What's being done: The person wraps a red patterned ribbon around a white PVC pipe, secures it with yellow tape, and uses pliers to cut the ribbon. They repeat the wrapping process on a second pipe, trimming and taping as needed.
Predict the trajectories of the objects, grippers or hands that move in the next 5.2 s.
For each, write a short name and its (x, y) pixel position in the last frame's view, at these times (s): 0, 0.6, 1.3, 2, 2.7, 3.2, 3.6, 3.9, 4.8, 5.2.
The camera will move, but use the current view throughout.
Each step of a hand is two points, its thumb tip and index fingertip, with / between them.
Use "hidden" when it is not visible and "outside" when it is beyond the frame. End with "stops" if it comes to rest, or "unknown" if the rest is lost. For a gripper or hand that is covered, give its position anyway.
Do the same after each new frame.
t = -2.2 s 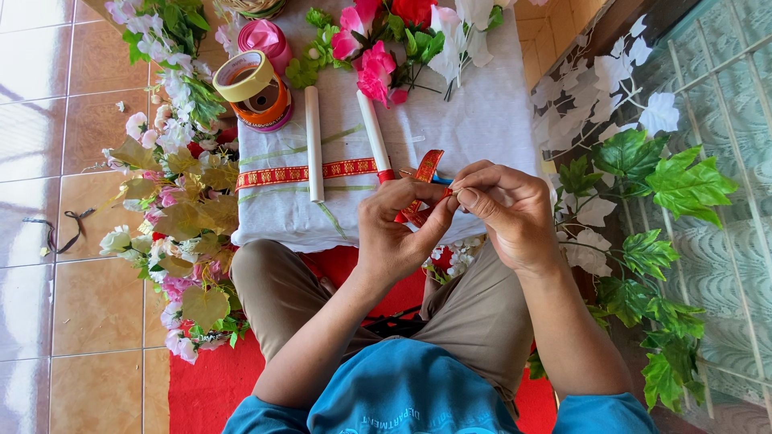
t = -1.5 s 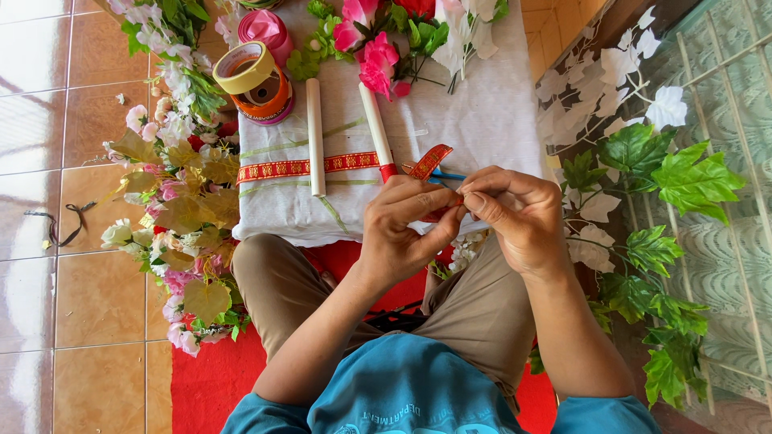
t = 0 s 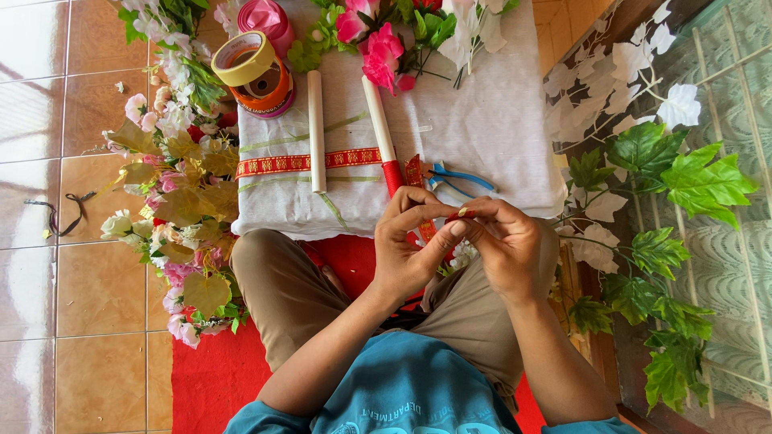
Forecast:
white PVC pipe with red-wrapped end: (386, 147) (386, 148) (390, 150) (426, 145) (471, 164) (478, 169) (468, 170) (465, 173) (445, 162) (449, 166)
red and gold patterned ribbon: (415, 176) (454, 220) (549, 249) (466, 178) (476, 236) (482, 236) (477, 238) (476, 239) (481, 203) (478, 200)
left hand: (461, 220)/(458, 207) (409, 178)/(388, 175) (398, 174)/(392, 177) (414, 204)/(391, 172) (439, 216)/(419, 181) (440, 218)/(435, 194) (405, 191)/(429, 186) (425, 201)/(441, 214) (414, 192)/(433, 198) (417, 195)/(436, 196)
right hand: (456, 223)/(464, 218) (510, 195)/(511, 190) (534, 186)/(539, 177) (437, 182)/(436, 165) (456, 183)/(452, 169) (463, 183)/(454, 170) (455, 185)/(446, 171) (451, 191)/(442, 176) (448, 201)/(448, 187) (440, 198)/(442, 184)

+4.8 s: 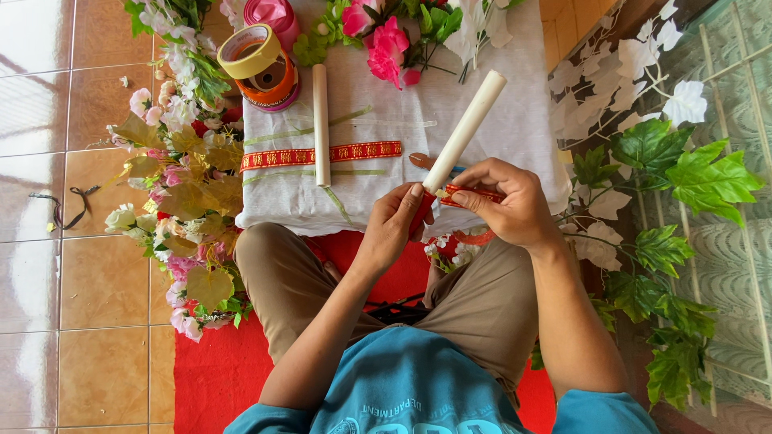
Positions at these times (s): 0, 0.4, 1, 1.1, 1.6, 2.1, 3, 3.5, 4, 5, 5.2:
white PVC pipe with red-wrapped end: (451, 154) (455, 158) (458, 160) (460, 161) (463, 161) (458, 162) (452, 162) (448, 166) (448, 167) (454, 179) (461, 168)
red and gold patterned ribbon: (486, 197) (484, 193) (483, 192) (483, 192) (482, 194) (473, 195) (469, 191) (469, 190) (468, 186) (445, 202) (441, 192)
left hand: (419, 186)/(437, 192) (422, 189)/(440, 190) (424, 191)/(442, 190) (424, 192)/(441, 191) (429, 191)/(439, 182) (431, 198)/(433, 182) (417, 192)/(435, 186) (419, 191)/(436, 196) (419, 189)/(436, 210) (407, 193)/(449, 210) (445, 218)/(423, 177)
right hand: (453, 195)/(453, 180) (446, 191)/(448, 177) (445, 189)/(451, 176) (445, 190)/(453, 177) (445, 190)/(456, 184) (444, 196)/(457, 184) (429, 191)/(446, 183) (432, 192)/(445, 184) (438, 188)/(443, 180) (444, 201)/(442, 177) (438, 191)/(438, 172)

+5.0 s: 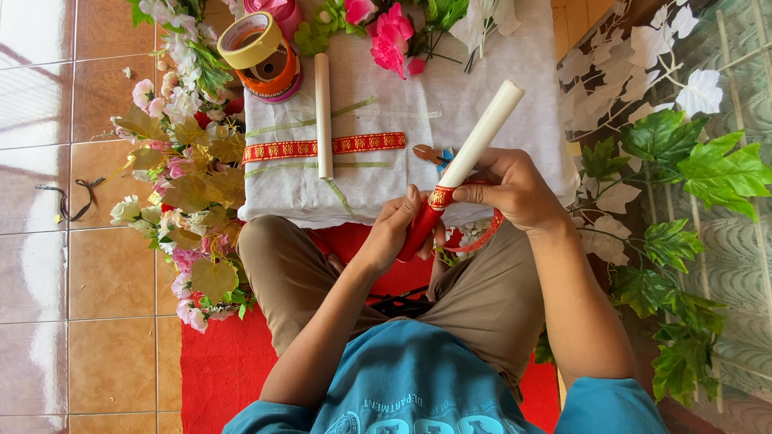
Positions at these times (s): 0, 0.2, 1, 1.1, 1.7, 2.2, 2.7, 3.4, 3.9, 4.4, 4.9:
red and gold patterned ribbon: (449, 195) (444, 185) (442, 181) (440, 180) (439, 185) (441, 175) (443, 172) (442, 172) (443, 168) (451, 172) (452, 172)
left hand: (410, 185)/(453, 203) (448, 212)/(426, 169) (438, 203)/(433, 175) (431, 201)/(430, 179) (422, 205)/(438, 198) (432, 205)/(418, 180) (428, 204)/(419, 173) (432, 210)/(412, 178) (426, 209)/(422, 199) (424, 209)/(428, 209) (420, 208)/(426, 214)
right hand: (448, 194)/(445, 170) (442, 184)/(442, 165) (425, 174)/(433, 163) (427, 173)/(436, 165) (426, 186)/(430, 172) (422, 173)/(434, 166) (444, 170)/(456, 167) (425, 163)/(441, 160) (444, 163)/(462, 153) (447, 171)/(461, 148) (456, 166)/(466, 141)

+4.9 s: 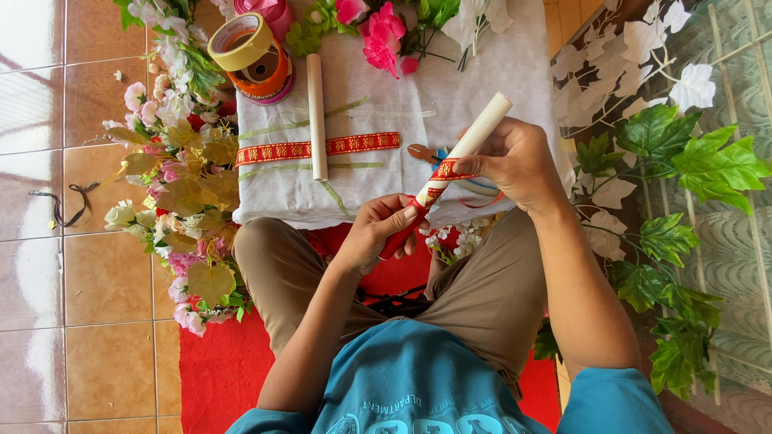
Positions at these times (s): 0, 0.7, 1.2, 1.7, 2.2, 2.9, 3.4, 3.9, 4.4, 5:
white PVC pipe with red-wrapped end: (443, 176) (439, 175) (441, 177) (444, 168) (448, 171) (446, 173) (438, 172) (432, 182) (433, 192) (439, 199)
left hand: (415, 208)/(421, 214) (411, 207)/(419, 214) (406, 206)/(426, 215) (419, 200)/(424, 181) (426, 198)/(418, 197) (425, 199)/(415, 198) (414, 190)/(418, 214) (410, 190)/(417, 226) (413, 194)/(426, 237) (415, 201)/(440, 248)
right hand: (451, 165)/(460, 139) (456, 159)/(463, 146) (459, 163)/(460, 144) (455, 159)/(459, 145) (461, 152)/(468, 158) (466, 149)/(470, 157) (457, 166)/(461, 167) (449, 172)/(455, 169) (448, 175)/(455, 161) (458, 181)/(459, 162)

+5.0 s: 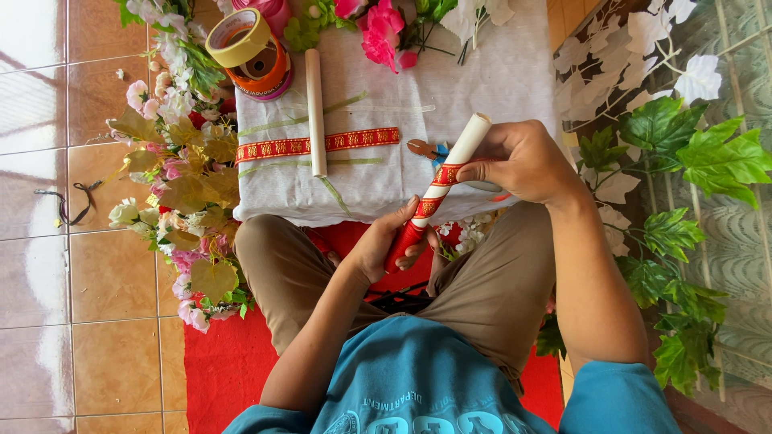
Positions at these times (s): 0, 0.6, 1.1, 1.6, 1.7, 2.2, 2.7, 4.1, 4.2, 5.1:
white PVC pipe with red-wrapped end: (437, 193) (438, 187) (434, 180) (433, 176) (434, 174) (432, 172) (429, 170) (441, 175) (443, 174) (439, 181)
left hand: (412, 196)/(438, 242) (405, 193)/(450, 231) (412, 190)/(434, 228) (412, 190)/(423, 221) (412, 189)/(422, 222) (403, 187)/(419, 218) (406, 186)/(405, 208) (427, 218)/(420, 208) (424, 213)/(420, 207) (406, 207)/(411, 220)
right hand: (455, 174)/(456, 156) (453, 160)/(456, 147) (446, 156)/(455, 148) (452, 159)/(461, 156) (452, 161)/(461, 156) (456, 169)/(465, 168) (456, 177)/(465, 179) (454, 152)/(456, 147) (455, 150)/(459, 144) (458, 151)/(471, 143)

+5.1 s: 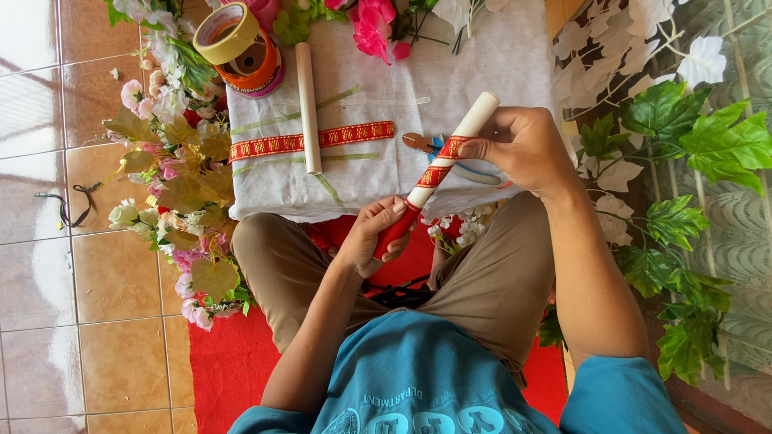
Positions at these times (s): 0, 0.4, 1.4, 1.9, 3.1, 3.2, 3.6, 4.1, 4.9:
red and gold patterned ribbon: (445, 158) (448, 159) (449, 160) (446, 167) (450, 153) (450, 152) (450, 155) (454, 156) (466, 145)
left hand: (402, 203)/(407, 216) (384, 194)/(416, 214) (403, 199)/(421, 225) (398, 199)/(427, 229) (386, 200)/(395, 227) (388, 197)/(398, 224) (385, 200)/(405, 225) (389, 205)/(414, 224) (403, 221)/(425, 223)
right hand: (453, 145)/(466, 136) (452, 148)/(464, 139) (469, 144)/(477, 132) (466, 146)/(473, 117) (478, 120)/(490, 108) (479, 122)/(489, 111) (482, 123)/(489, 100) (489, 122)/(487, 105) (507, 104)/(511, 100)

